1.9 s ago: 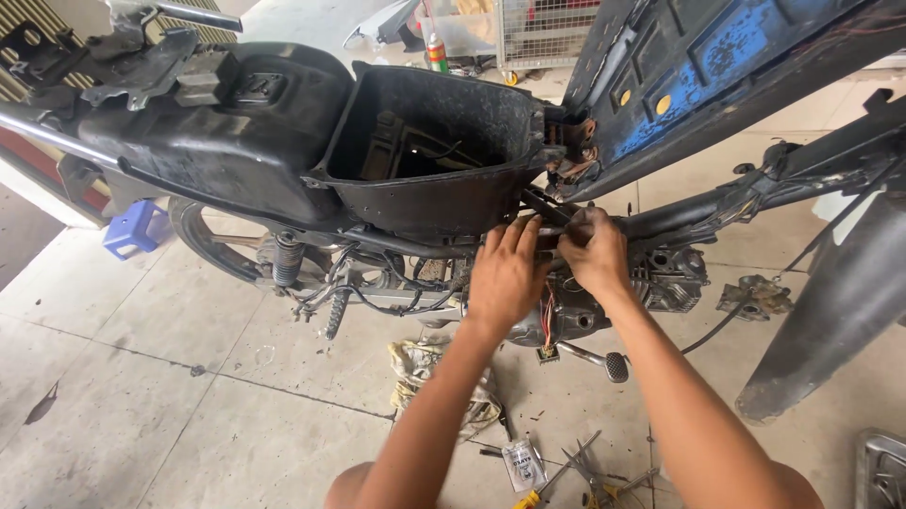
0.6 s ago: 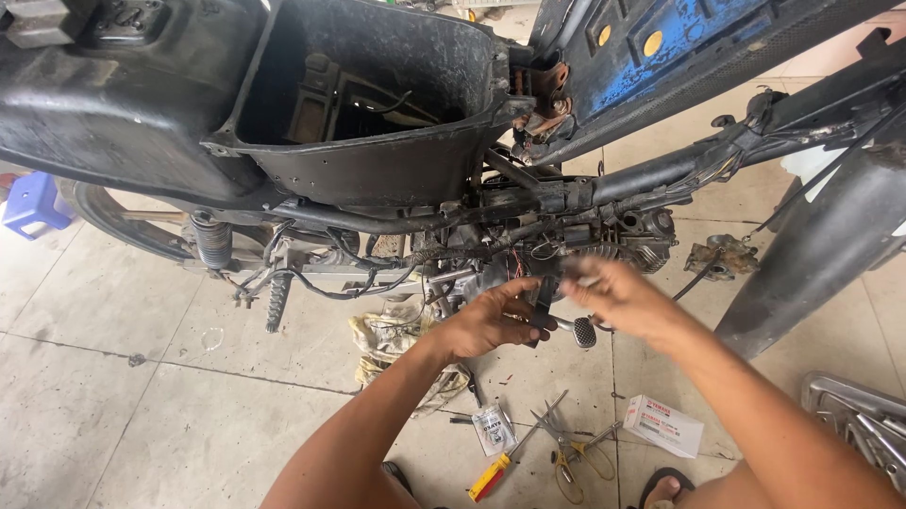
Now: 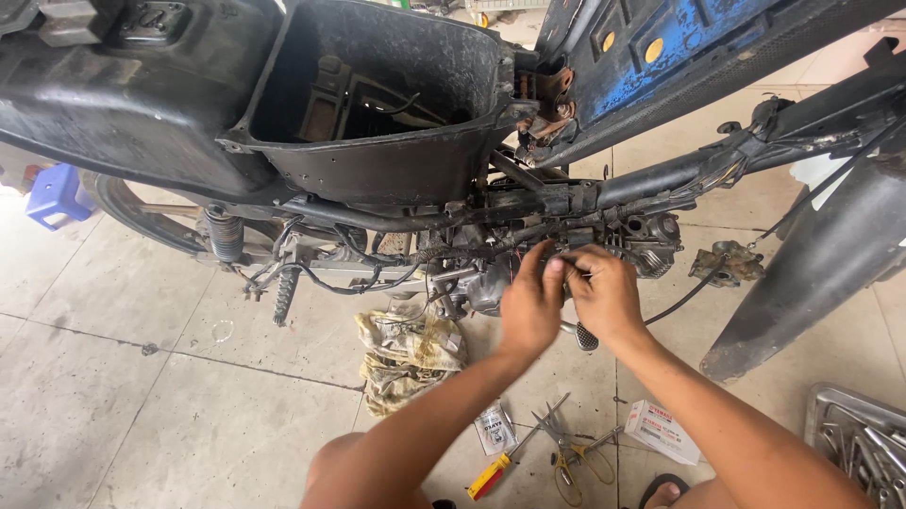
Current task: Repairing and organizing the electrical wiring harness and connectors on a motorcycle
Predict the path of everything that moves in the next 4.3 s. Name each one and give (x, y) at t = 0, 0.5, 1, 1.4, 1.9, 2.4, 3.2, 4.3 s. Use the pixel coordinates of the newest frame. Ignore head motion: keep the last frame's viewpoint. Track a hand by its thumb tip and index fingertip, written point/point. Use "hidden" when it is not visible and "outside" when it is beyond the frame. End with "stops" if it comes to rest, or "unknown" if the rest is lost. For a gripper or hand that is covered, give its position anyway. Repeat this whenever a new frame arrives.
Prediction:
roll of black electrical tape: (545, 269) (570, 222) (517, 195) stops
wire bundle with green connector: hidden hidden hidden (520, 272) (531, 289) (512, 300) (525, 301) (519, 308)
strip of black tape: (561, 263) (662, 236) (615, 254) (584, 271) (557, 269) (535, 258) (545, 261) (534, 277)
left hand: (560, 262)/(555, 245) (582, 256)/(598, 223) (543, 258)/(531, 253) (526, 274)/(516, 274) (517, 268)/(517, 264) (515, 266)/(515, 265) (510, 270)/(519, 265) (519, 283)/(521, 275)
right hand: (556, 263)/(558, 277) (658, 243)/(658, 234) (606, 259)/(606, 230) (574, 279)/(575, 256) (546, 274)/(547, 259) (530, 267)/(540, 250) (554, 258)/(544, 260) (536, 296)/(537, 282)

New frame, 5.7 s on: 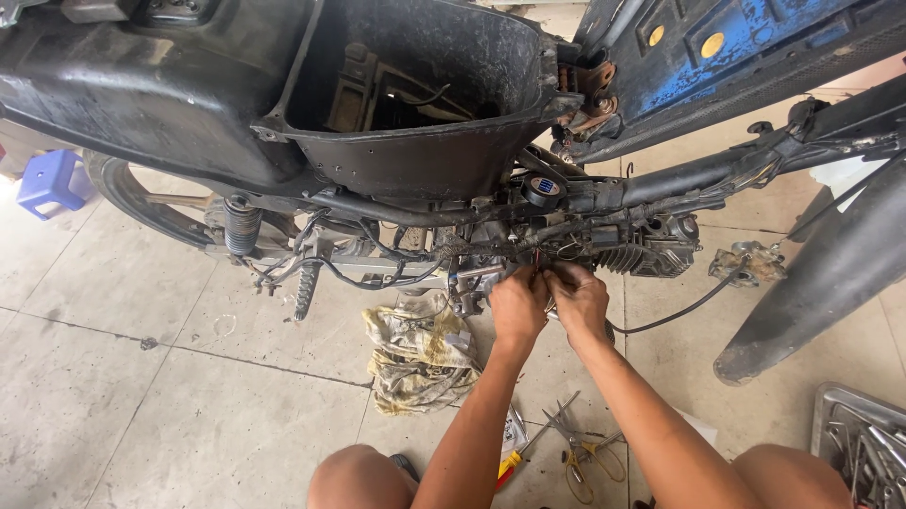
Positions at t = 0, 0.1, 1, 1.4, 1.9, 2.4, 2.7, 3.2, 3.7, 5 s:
left hand: (540, 277)/(537, 277) (540, 276)/(537, 271) (540, 292)/(536, 254) (530, 271)/(531, 273) (533, 269)/(537, 275) (532, 275)/(535, 270) (535, 275)/(537, 262) (536, 280)/(536, 259) (537, 279)/(536, 257) (544, 269)/(542, 274)
right hand: (544, 277)/(549, 269) (551, 277)/(563, 270) (540, 269)/(537, 271) (544, 290)/(542, 283) (545, 294)/(541, 287) (539, 275)/(550, 253) (556, 266)/(554, 257) (542, 274)/(550, 269) (548, 278)/(545, 271) (543, 293)/(542, 286)

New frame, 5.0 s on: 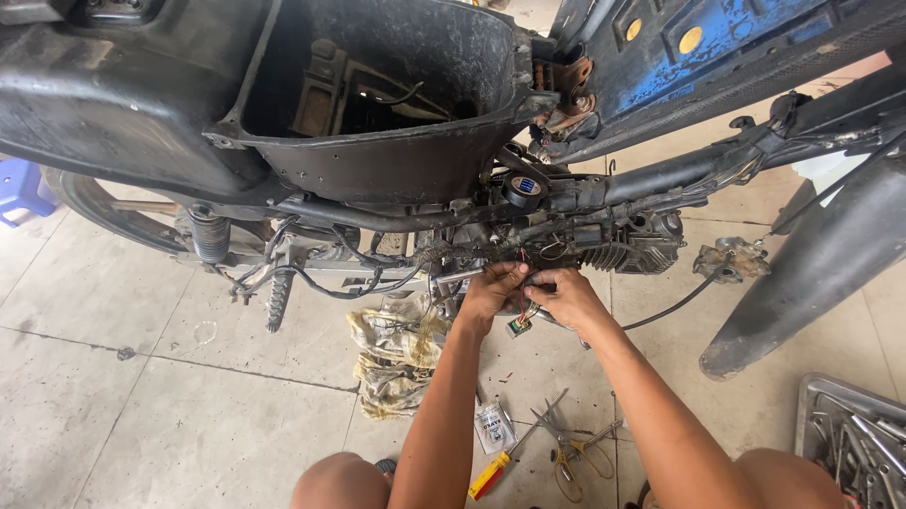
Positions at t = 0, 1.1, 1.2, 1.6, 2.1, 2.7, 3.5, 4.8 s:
roll of black electrical tape: (524, 189) (524, 189) (524, 189) (542, 184) (598, 284) (601, 277) (565, 271) (555, 262)
left hand: (529, 268)/(527, 272) (522, 266)/(515, 271) (521, 264)/(515, 269) (528, 271)/(518, 275) (568, 286)/(580, 265) (618, 306)/(601, 282) (586, 299)/(566, 281) (579, 290)/(561, 274)
right hand: (528, 292)/(527, 285) (553, 251)/(553, 243) (557, 233)/(559, 218) (545, 211)/(547, 189) (626, 298)/(607, 270) (631, 285)/(629, 245) (590, 282)/(586, 253) (589, 276)/(590, 252)

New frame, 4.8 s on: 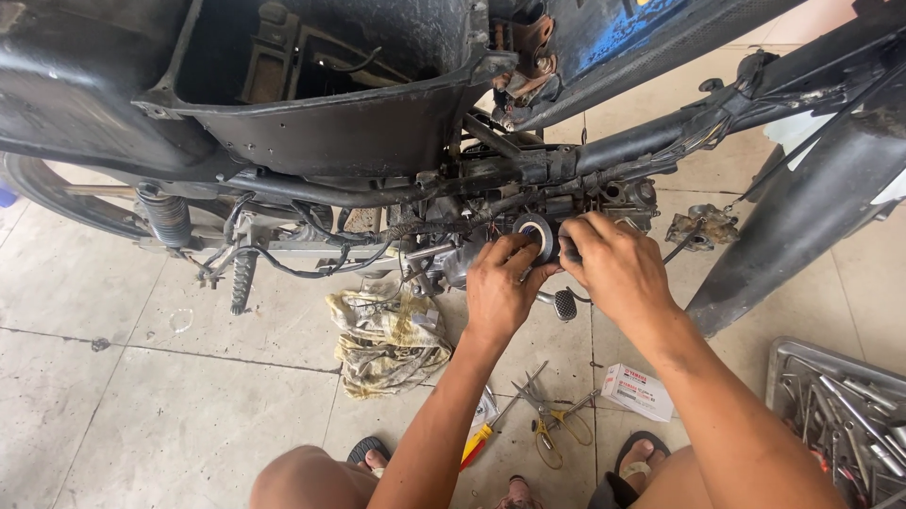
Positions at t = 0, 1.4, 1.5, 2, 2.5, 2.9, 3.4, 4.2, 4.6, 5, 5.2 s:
roll of black electrical tape: (534, 238) (559, 250) (561, 255) (572, 298) (560, 273) (583, 233) (618, 173) (512, 150) stops
wire bundle with green connector: (498, 268) (498, 268) (498, 268) (498, 268) (498, 268) (498, 268) (498, 268) (501, 246) (501, 251) (515, 268) (510, 262)
strip of black tape: hidden hidden hidden (581, 257) (571, 253) (610, 216) (690, 183) (593, 216) (568, 241) (526, 240) (521, 236)
left hand: (559, 266)/(540, 250) (567, 275)/(549, 215) (564, 274)/(549, 215) (573, 289)/(575, 245) (575, 278)/(558, 233) (608, 217)/(578, 195) (631, 197)/(640, 162) (502, 268)/(502, 249) (498, 259)/(496, 247) (499, 239)/(498, 243) (495, 240)/(496, 245)
right hand: (568, 252)/(570, 227) (583, 229)/(586, 221) (583, 228)/(587, 223) (593, 226)/(595, 217) (565, 256)/(574, 261) (597, 217)/(590, 214) (683, 195)/(688, 196) (597, 237)/(598, 203) (573, 257)/(566, 233) (522, 253)/(523, 244) (517, 248)/(520, 240)

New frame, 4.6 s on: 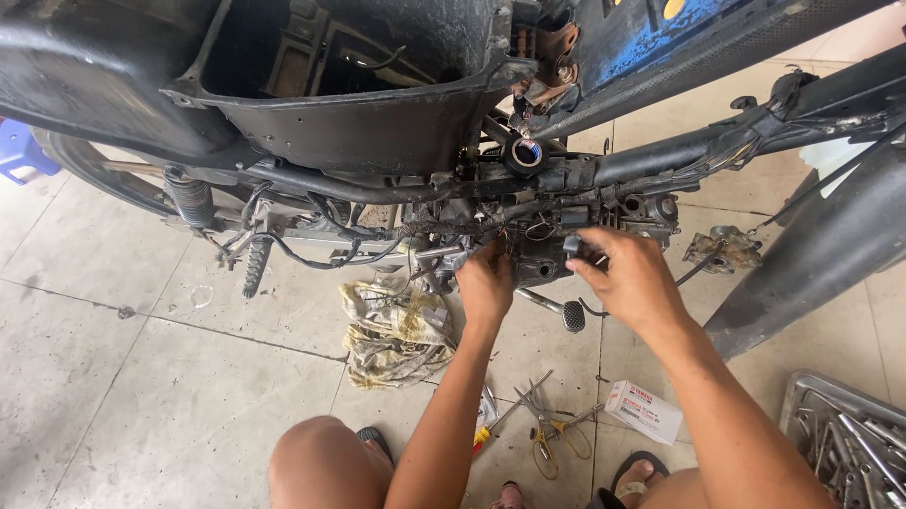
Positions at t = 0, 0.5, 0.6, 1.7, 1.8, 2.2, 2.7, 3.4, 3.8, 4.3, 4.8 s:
wire bundle with green connector: (507, 252) (521, 270) (515, 264) (512, 272) (512, 270) (516, 273) stops
strip of black tape: (575, 246) (534, 242) (529, 238) (530, 236) (530, 237) (518, 246) (517, 245) (518, 245) (516, 246) stops
left hand: (505, 259)/(505, 247) (508, 240)/(508, 243) (504, 240)/(505, 245) (498, 249)/(508, 240) (497, 249)/(508, 239) (499, 248)/(508, 243) (508, 251)/(509, 244) (509, 255)/(511, 244) (509, 254)/(510, 237) (509, 257)/(510, 234) (504, 249)/(495, 249)
right hand: (578, 263)/(573, 238) (528, 255)/(531, 246) (524, 249)/(529, 242) (530, 237)/(536, 235) (531, 237)/(538, 237) (523, 245)/(524, 242) (522, 247)/(526, 243) (516, 253)/(528, 251) (515, 253)/(512, 250) (517, 248)/(516, 245) (518, 259)/(514, 257)

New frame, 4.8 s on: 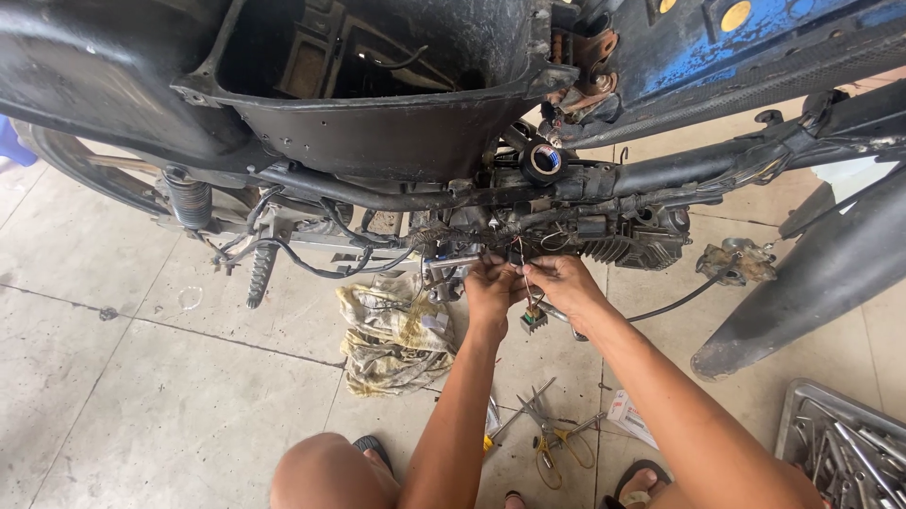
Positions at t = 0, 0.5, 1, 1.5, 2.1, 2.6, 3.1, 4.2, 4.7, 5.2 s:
left hand: (511, 260)/(501, 259) (516, 260)/(510, 261) (520, 264)/(524, 263) (524, 260)/(522, 262) (526, 265)/(524, 259) (527, 270)/(521, 253) (529, 273)/(523, 252) (511, 262)/(518, 249) (517, 261)/(523, 262) (522, 253)/(525, 260)
right hand: (527, 271)/(523, 268) (534, 277)/(526, 272) (536, 278)/(528, 272) (535, 281)/(533, 278) (526, 262)/(545, 243) (532, 258)/(548, 246) (530, 260)/(546, 254) (532, 262)/(529, 260) (533, 276)/(529, 274) (531, 280)/(530, 274)

